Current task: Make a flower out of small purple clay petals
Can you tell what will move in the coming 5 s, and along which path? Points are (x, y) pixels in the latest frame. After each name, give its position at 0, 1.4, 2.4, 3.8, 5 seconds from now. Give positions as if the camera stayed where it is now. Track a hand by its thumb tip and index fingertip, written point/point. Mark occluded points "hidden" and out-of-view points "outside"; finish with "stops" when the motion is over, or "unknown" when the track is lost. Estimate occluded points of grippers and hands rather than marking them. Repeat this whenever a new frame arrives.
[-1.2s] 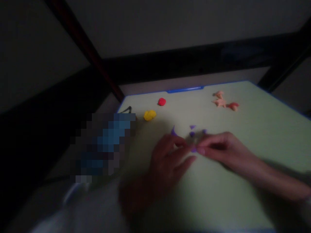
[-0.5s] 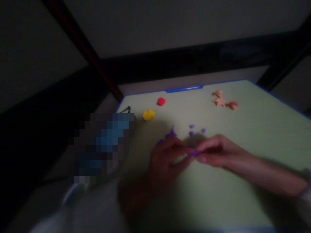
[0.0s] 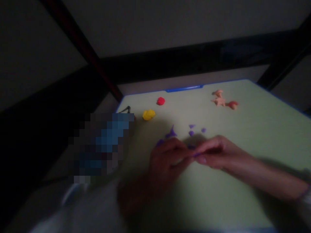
right hand: (195, 162)/(191, 160) (195, 158)/(198, 162) (193, 164)/(195, 164) (195, 154)/(199, 159) (201, 156)/(194, 151)

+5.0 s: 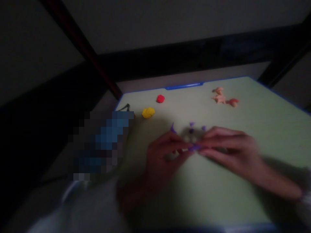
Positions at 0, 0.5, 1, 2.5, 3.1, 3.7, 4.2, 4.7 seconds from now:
left hand: (194, 152)/(195, 149) (196, 154)/(197, 151) (198, 156)/(199, 151) (198, 151)/(196, 155) (192, 146)/(192, 147) (191, 146)/(192, 149) (193, 151)/(191, 142) (194, 153)/(195, 151)
right hand: (201, 153)/(194, 148) (206, 152)/(196, 153) (205, 154)/(195, 155) (202, 155)/(197, 156) (196, 149)/(194, 149) (198, 147)/(197, 149) (197, 146)/(197, 148) (196, 150)/(198, 154)

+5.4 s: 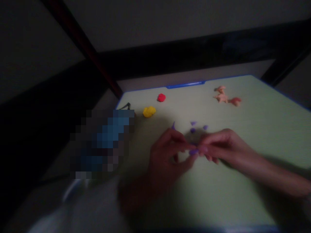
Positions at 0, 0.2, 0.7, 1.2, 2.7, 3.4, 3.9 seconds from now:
purple clay petal: (193, 152) (193, 153) (194, 150) (195, 150) (194, 145) stops
left hand: (198, 156)/(198, 152) (196, 155)/(196, 153) (194, 153)/(194, 151) (193, 154)/(194, 154) (192, 150)/(192, 151) (192, 149)/(191, 147) (192, 150)/(191, 148)
right hand: (197, 151)/(203, 160) (197, 153)/(200, 158) (199, 150)/(201, 153) (204, 132)/(204, 135) (201, 141)/(200, 145) (200, 144)/(199, 150) (201, 144)/(197, 149)

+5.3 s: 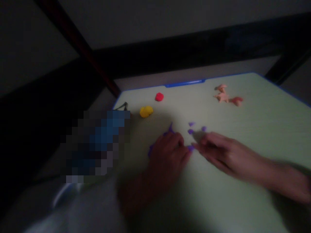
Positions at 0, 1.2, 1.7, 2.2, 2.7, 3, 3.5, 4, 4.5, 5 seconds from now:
left hand: (190, 152)/(187, 155) (189, 152)/(187, 151) (191, 154)/(186, 153) (190, 152)/(187, 154) (188, 151)/(186, 153) (186, 148)/(185, 148) stops
right hand: (202, 154)/(199, 155) (204, 156)/(197, 154) (204, 157)/(197, 155) (204, 156)/(197, 155) (201, 145)/(189, 148) (197, 146)/(187, 148) (197, 147)/(186, 147) (196, 146)/(191, 150) stops

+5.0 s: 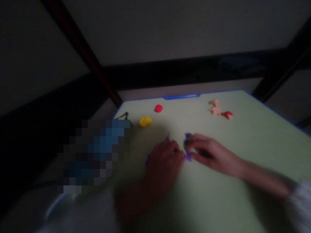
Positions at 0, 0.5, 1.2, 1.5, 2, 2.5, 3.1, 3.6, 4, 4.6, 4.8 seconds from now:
small purple clay lump: (187, 142) (187, 142) (187, 142) (187, 141) (177, 149) (181, 159) (174, 162) (180, 162) (178, 161) (174, 158) (172, 158)
left hand: (184, 158)/(184, 159) (188, 162)/(189, 166) (189, 165)/(187, 169) (187, 165)/(190, 165) (177, 152)/(180, 146) (182, 159)/(178, 172) (177, 152)/(170, 175) (187, 167)/(186, 166) (180, 152)/(183, 160) (179, 152)/(174, 166) (173, 146)/(175, 166)
right hand: (191, 156)/(187, 157) (191, 155)/(186, 157) (201, 137)/(197, 140) (192, 143)/(187, 140) (181, 149)/(180, 153) (185, 166)/(178, 165) (197, 137)/(196, 138) (190, 142)/(191, 146) (186, 158)/(181, 153) (185, 161)/(177, 155) (184, 157)/(178, 153)

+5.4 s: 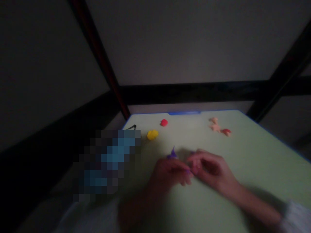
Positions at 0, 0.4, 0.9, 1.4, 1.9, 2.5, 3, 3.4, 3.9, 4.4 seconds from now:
small purple clay lump: (188, 172) (187, 165) (184, 173) (187, 167) (189, 172) (187, 167) (186, 169) (185, 163) (186, 168) (187, 169)
left hand: (191, 176)/(190, 173) (190, 168)/(195, 170) (187, 163)/(184, 179) (187, 166)/(191, 171) (193, 178)/(189, 173) (191, 170)/(191, 169) (192, 173)/(189, 171) (186, 164)/(188, 165) (186, 165)/(188, 171) (188, 169)/(191, 168)
right hand: (192, 168)/(187, 163) (193, 167)/(188, 164) (191, 180)/(186, 172) (189, 179)/(187, 165) (188, 180)/(187, 169) (191, 175)/(187, 164) (192, 174)/(188, 163) (196, 168)/(190, 160) (196, 164)/(190, 161) (197, 156)/(189, 156)

